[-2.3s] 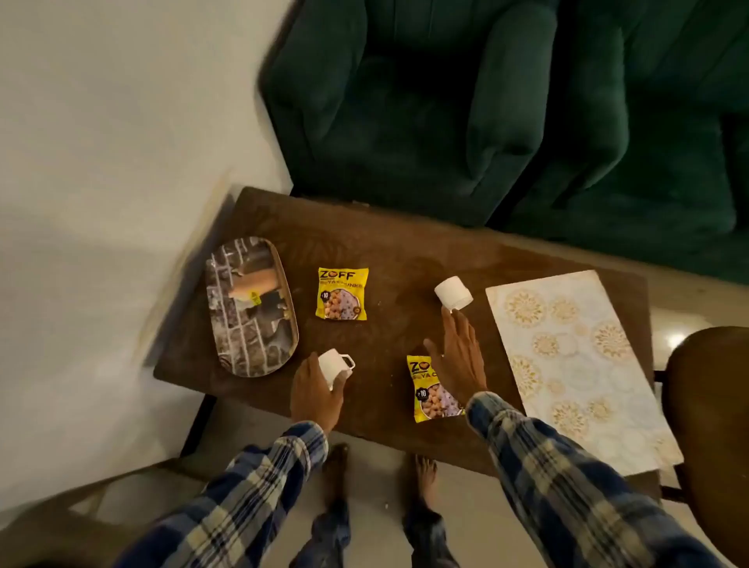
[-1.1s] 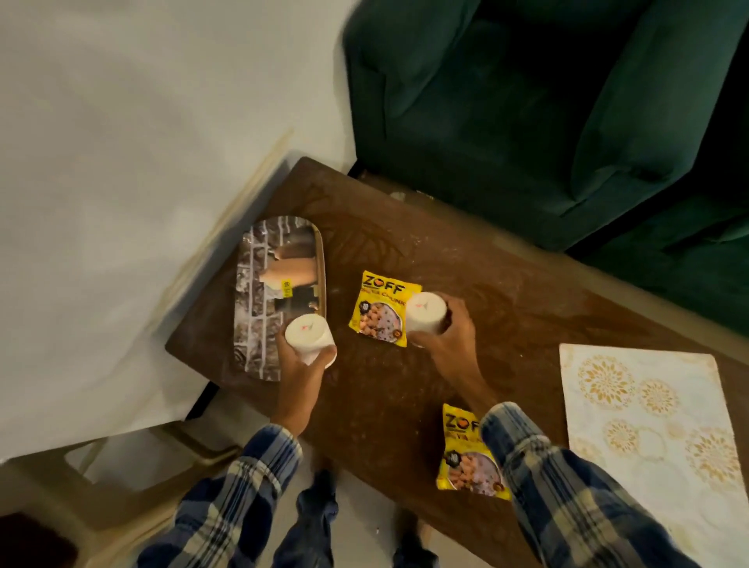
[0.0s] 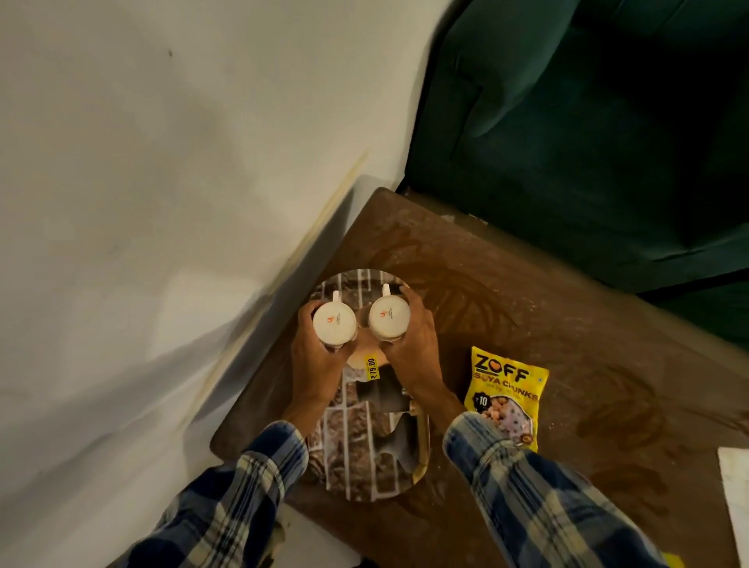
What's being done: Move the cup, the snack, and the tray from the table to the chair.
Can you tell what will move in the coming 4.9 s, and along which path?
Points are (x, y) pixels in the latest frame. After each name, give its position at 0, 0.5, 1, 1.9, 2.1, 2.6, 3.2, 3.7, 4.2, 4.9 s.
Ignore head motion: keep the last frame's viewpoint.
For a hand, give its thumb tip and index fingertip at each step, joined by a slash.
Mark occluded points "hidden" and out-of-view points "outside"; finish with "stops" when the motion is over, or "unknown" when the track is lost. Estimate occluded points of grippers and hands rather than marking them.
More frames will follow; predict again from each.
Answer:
white cup: (335, 324) (333, 318) (333, 318) (333, 318) (333, 318) (333, 318) (333, 318) (465, 370) outside outside
white cup: (389, 317) (388, 313) (388, 313) (388, 313) (388, 313) (388, 313) (388, 313) (545, 377) outside outside
yellow snack packet: (506, 396) (506, 396) (500, 394) (370, 386) (364, 371) (363, 365) (360, 367) (490, 436) outside outside
yellow snack packet: (673, 561) (673, 561) outside (423, 475) (381, 441) (370, 434) (370, 436) (492, 536) outside outside
oval patterned tray: (367, 386) (367, 386) (367, 386) (367, 386) (367, 386) (367, 386) (365, 379) (493, 456) outside outside
left hand: (364, 342)/(325, 304) (465, 428)/(448, 392) (532, 422)/(465, 375) (383, 407)/(367, 379) (371, 387)/(360, 363) (369, 377)/(357, 362) (314, 381)/(309, 373) (424, 462)/(424, 442) outside outside
right hand: (377, 337)/(403, 292) (528, 485)/(541, 460) outside (431, 490)/(442, 449) (387, 452)/(398, 413) (374, 443)/(385, 412) (415, 388)/(419, 370) (577, 486)/(570, 473) outside outside

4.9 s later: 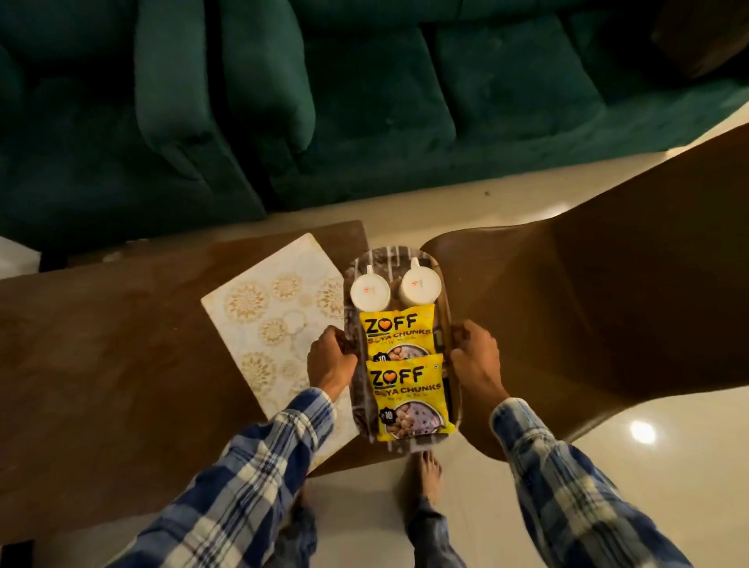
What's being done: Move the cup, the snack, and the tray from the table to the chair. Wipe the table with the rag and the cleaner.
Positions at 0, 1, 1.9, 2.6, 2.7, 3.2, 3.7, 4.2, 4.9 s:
white cup: (370, 292) (445, 293) (455, 290) (455, 290) (455, 290) hidden hidden hidden hidden
white cup: (420, 286) (486, 285) (489, 285) (489, 285) (489, 285) hidden hidden hidden hidden
yellow snack packet: (399, 334) (466, 326) (490, 320) (490, 320) (490, 320) hidden hidden hidden hidden
yellow snack packet: (410, 397) (481, 372) (501, 352) (501, 352) (501, 352) hidden hidden hidden hidden
oval patterned tray: (403, 348) (468, 334) (482, 314) (482, 314) (482, 314) hidden hidden hidden hidden
white placemat with gold floral pattern: (290, 345) (290, 345) (308, 347) (339, 342) (378, 338) (492, 332) (501, 327) (496, 340) hidden
left hand: (350, 356)/(348, 343) (444, 334)/(432, 326) (269, 369)/(238, 376) (276, 360)/(270, 345) (313, 350)/(307, 334) (428, 337)/(421, 323) (442, 330)/(410, 306) (327, 372)/(297, 341) outside
right hand: (455, 355)/(446, 334) (509, 332)/(507, 319) (346, 322)/(361, 304) (402, 326)/(398, 305) (441, 323)/(440, 299) (543, 326)/(544, 312) (545, 328)/(570, 299) (378, 367)/(383, 327) outside

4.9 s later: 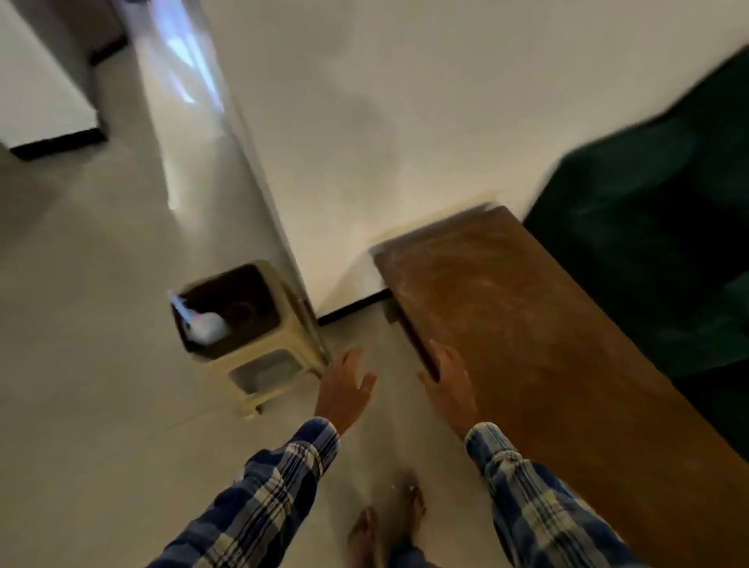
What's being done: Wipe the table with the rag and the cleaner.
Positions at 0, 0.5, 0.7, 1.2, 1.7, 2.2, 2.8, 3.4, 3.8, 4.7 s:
white spray bottle with blue and pink nozzle: (200, 322) (200, 322) (200, 322) (205, 317) (278, 264) (466, 288) (481, 266) (470, 221) (473, 220) (475, 218)
dark checkered rag: (241, 314) (241, 314) (241, 314) (248, 306) (335, 253) (534, 290) (544, 290) (511, 232) (498, 219) (503, 220)
left hand: (375, 373)/(363, 352) (219, 335)/(197, 333) (205, 319)/(166, 311) (208, 299)/(191, 289) (286, 249)/(281, 228) (493, 265)/(489, 264) (507, 250)/(505, 250) (491, 205)/(486, 207) (493, 204)/(494, 200) (496, 204)/(492, 201)
right hand: (419, 370)/(432, 344) (263, 319)/(265, 300) (236, 311)/(238, 293) (245, 305)/(240, 302) (339, 258)/(334, 244) (540, 294)/(542, 283) (546, 292)/(552, 284) (509, 230)/(519, 223) (493, 224)/(499, 211) (498, 226)/(505, 213)

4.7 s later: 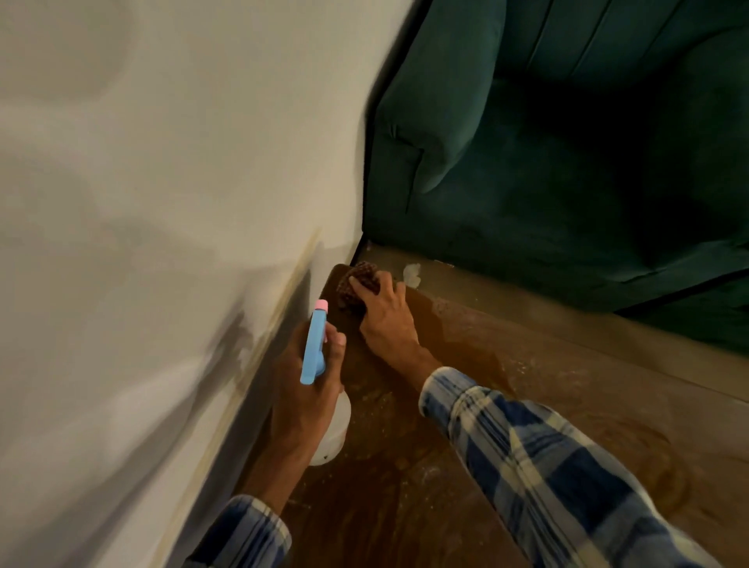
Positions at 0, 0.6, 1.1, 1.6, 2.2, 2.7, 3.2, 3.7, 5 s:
white spray bottle with blue and pink nozzle: (321, 386) (375, 408) outside outside outside outside outside outside outside
dark checkered rag: (358, 288) (468, 364) (526, 419) (380, 409) (269, 429) (456, 511) (530, 548) (235, 543) outside
left hand: (343, 338)/(328, 335) (398, 358)/(395, 353) (410, 509)/(398, 502) (310, 547)/(297, 558) outside outside outside outside outside
right hand: (359, 312)/(354, 278) (481, 398)/(460, 355) (533, 451)/(523, 405) (397, 433)/(378, 394) (279, 465)/(261, 422) (482, 550)/(452, 495) outside/(527, 519) outside/(227, 524) outside

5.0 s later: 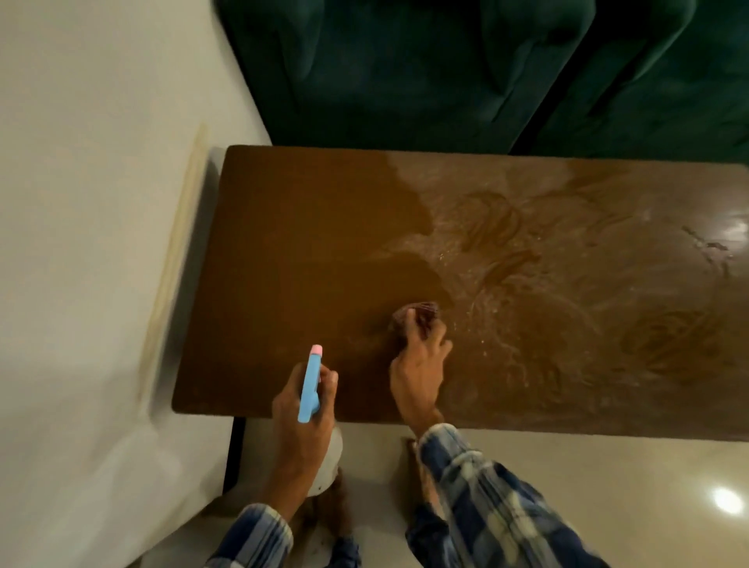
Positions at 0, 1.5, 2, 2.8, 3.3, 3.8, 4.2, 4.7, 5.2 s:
white spray bottle with blue and pink nozzle: (316, 424) (363, 204) (354, 200) (521, 221) (497, 231) (394, 258) (394, 289) (493, 358) (455, 437)
dark checkered rag: (417, 320) (424, 170) (390, 177) (575, 205) (523, 168) (411, 221) (455, 258) (548, 315) (495, 343)
left hand: (336, 380)/(337, 374) (381, 175)/(377, 168) (371, 171)/(366, 165) (538, 190)/(535, 185) (510, 197)/(503, 193) (408, 221)/(399, 215) (411, 250)/(404, 245) (514, 314)/(499, 309) (474, 389)/(463, 383)
right hand: (414, 357)/(410, 316) (429, 189)/(422, 162) (402, 200)/(385, 167) (580, 231)/(573, 199) (531, 188)/(522, 161) (415, 246)/(402, 219) (469, 285)/(445, 253) (565, 342)/(541, 306) (511, 368)/(490, 334)

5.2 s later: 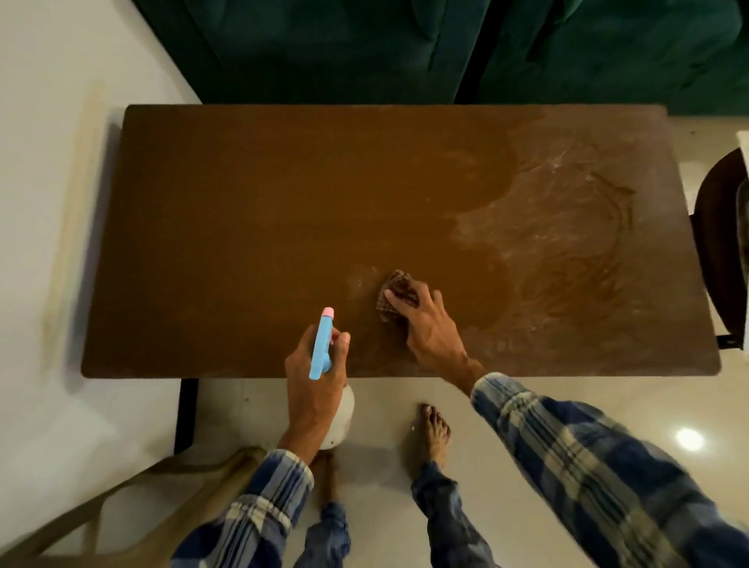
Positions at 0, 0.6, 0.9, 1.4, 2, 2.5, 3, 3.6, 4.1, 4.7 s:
white spray bottle with blue and pink nozzle: (326, 381) (245, 417) (305, 426) (446, 372) (452, 257) (417, 174) (453, 156) (571, 182) (534, 157) (589, 164)
dark checkered rag: (397, 295) (371, 331) (472, 346) (531, 306) (479, 230) (422, 170) (518, 143) (644, 136) (498, 124) (661, 140)
left hand: (347, 336)/(340, 332) (269, 370)/(258, 362) (332, 380)/(327, 381) (475, 329)/(467, 325) (470, 217)/(467, 212) (435, 144)/(435, 134) (472, 128)/(471, 121) (584, 149)/(583, 142) (542, 125)/(539, 120) (608, 127)/(592, 128)
right hand: (412, 319)/(391, 287) (377, 363)/(361, 325) (467, 385)/(467, 340) (531, 333)/(528, 297) (485, 257)/(477, 223) (428, 200)/(409, 171) (525, 171)/(514, 138) (637, 156)/(643, 126) (511, 146)/(490, 120) (664, 168)/(657, 134)

